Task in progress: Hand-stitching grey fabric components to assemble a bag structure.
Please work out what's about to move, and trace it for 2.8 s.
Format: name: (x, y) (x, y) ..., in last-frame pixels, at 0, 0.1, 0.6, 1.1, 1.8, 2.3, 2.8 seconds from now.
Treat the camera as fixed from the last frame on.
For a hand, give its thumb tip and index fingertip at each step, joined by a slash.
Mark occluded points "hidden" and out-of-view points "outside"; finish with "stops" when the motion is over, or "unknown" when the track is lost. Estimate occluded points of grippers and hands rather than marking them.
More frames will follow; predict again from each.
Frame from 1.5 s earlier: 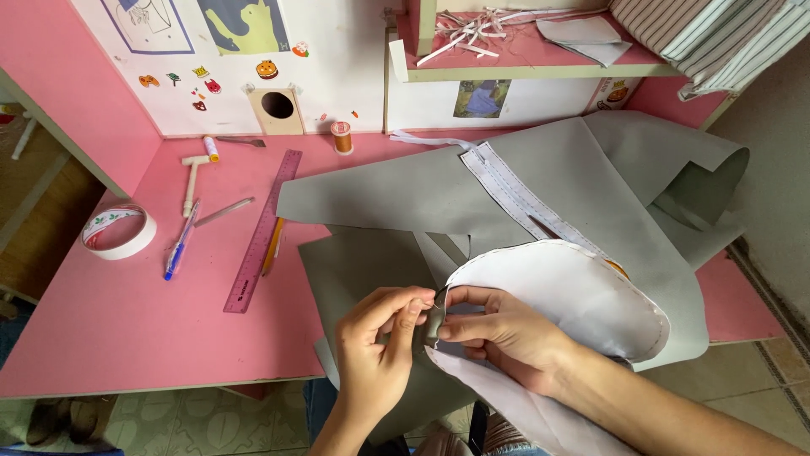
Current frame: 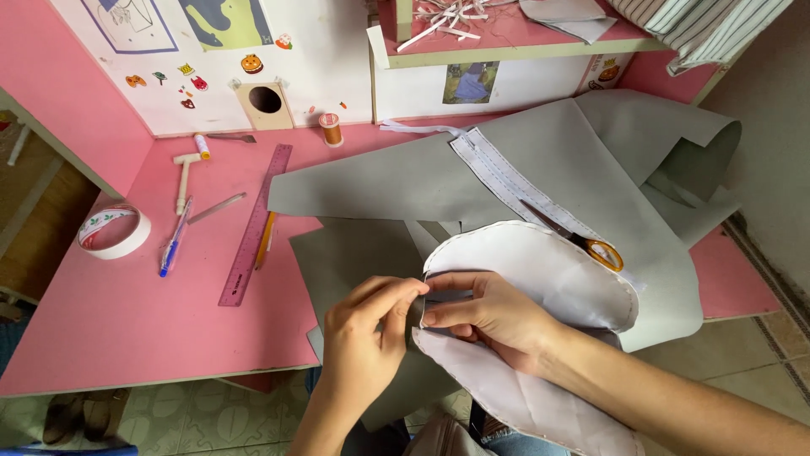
left hand: (404, 293)/(423, 289) (400, 291)/(418, 289) (403, 297)/(420, 291) (395, 289)/(401, 277) (383, 280)/(381, 271) (398, 305)/(394, 319) (397, 307)/(386, 326)
right hand: (424, 324)/(418, 297) (427, 321)/(414, 304) (433, 305)/(431, 314) (429, 305)/(417, 304) (423, 295)/(417, 300) (437, 305)/(420, 315) (433, 304)/(424, 326)

